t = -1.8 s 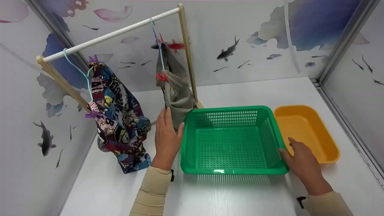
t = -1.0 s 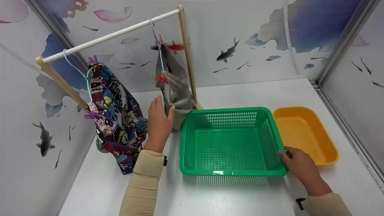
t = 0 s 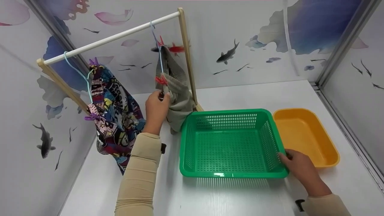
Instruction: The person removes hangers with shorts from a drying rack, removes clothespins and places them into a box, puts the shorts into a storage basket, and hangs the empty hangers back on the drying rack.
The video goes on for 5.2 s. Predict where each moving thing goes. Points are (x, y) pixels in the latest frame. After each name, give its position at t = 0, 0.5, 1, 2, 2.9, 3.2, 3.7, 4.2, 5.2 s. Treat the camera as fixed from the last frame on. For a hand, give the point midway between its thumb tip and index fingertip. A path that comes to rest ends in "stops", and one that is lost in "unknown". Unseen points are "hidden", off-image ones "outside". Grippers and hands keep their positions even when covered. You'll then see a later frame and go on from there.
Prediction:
khaki shorts: (177, 95) (177, 95) (176, 94) (174, 93) (170, 89) (169, 89) (167, 88) (166, 88) (166, 93)
blue hanger: (161, 58) (160, 57) (159, 56) (155, 57) (149, 55) (147, 56) (145, 55) (144, 55) (144, 60)
red clothespin: (160, 42) (161, 42) (160, 41) (158, 41) (152, 36) (150, 36) (148, 34) (149, 33) (150, 38)
red clothespin: (161, 80) (160, 81) (158, 81) (152, 85) (148, 86) (147, 88) (146, 88) (144, 89) (139, 96)
left hand: (171, 93) (170, 93) (168, 92) (162, 95) (159, 96) (159, 97) (157, 98) (156, 99) (150, 107)

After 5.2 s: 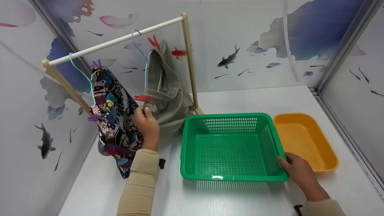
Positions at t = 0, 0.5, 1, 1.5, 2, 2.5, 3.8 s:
khaki shorts: (168, 96) (167, 98) (168, 100) (169, 103) (170, 105) (172, 106) (198, 112)
blue hanger: (147, 64) (147, 66) (149, 67) (154, 71) (155, 74) (158, 75) (177, 85)
red clothespin: (154, 42) (157, 45) (160, 47) (171, 50) (172, 53) (178, 54) (224, 60)
red clothespin: (142, 98) (138, 102) (135, 106) (133, 110) (131, 115) (131, 117) (133, 121)
left hand: (151, 109) (148, 113) (144, 117) (140, 122) (138, 126) (136, 128) (139, 132)

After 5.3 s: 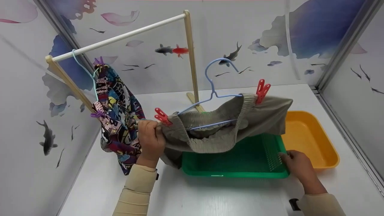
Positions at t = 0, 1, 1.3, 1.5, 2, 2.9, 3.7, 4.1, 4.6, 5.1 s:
khaki shorts: (220, 126) (225, 134) (226, 136) (226, 136) (228, 137) (227, 138) stops
blue hanger: (214, 98) (228, 112) (231, 115) (231, 115) (234, 124) (233, 129) (230, 130) (230, 131) stops
red clothespin: (262, 91) (264, 108) (264, 111) (264, 112) (268, 123) (265, 128) (263, 129) (263, 130) (262, 132) (261, 133)
red clothespin: (163, 117) (182, 123) (185, 125) (185, 126) (190, 132) (190, 137) (188, 137) stops
left hand: (162, 126) (179, 130) (182, 132) (183, 134) (186, 138) (186, 142) stops
right hand: (284, 154) (284, 154) (284, 153) (284, 153) (287, 137) (268, 129) (265, 127) (264, 128) stops

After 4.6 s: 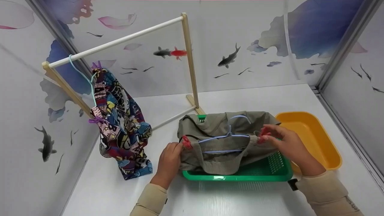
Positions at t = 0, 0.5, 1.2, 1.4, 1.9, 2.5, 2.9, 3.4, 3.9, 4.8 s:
red clothespin: (263, 134) (262, 136) (262, 138) (262, 138) (262, 138) (263, 138) (264, 137) (272, 133) (277, 131) (293, 127)
right hand: (265, 132) (265, 133) (266, 137) (267, 137) (267, 136) (266, 137) (269, 135) (277, 133) (284, 130) (299, 126)

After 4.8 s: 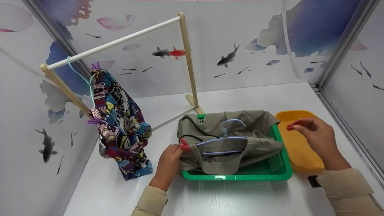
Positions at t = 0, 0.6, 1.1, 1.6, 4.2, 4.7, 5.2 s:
red clothespin: (293, 125) (295, 123) (297, 121) (295, 123) hidden hidden (289, 139)

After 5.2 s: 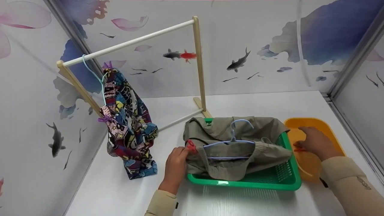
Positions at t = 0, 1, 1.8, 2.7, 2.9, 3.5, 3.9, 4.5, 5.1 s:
right hand: (298, 137) (303, 133) (277, 145) (224, 154) (215, 153) (199, 145) (195, 141) (192, 143) (191, 147)

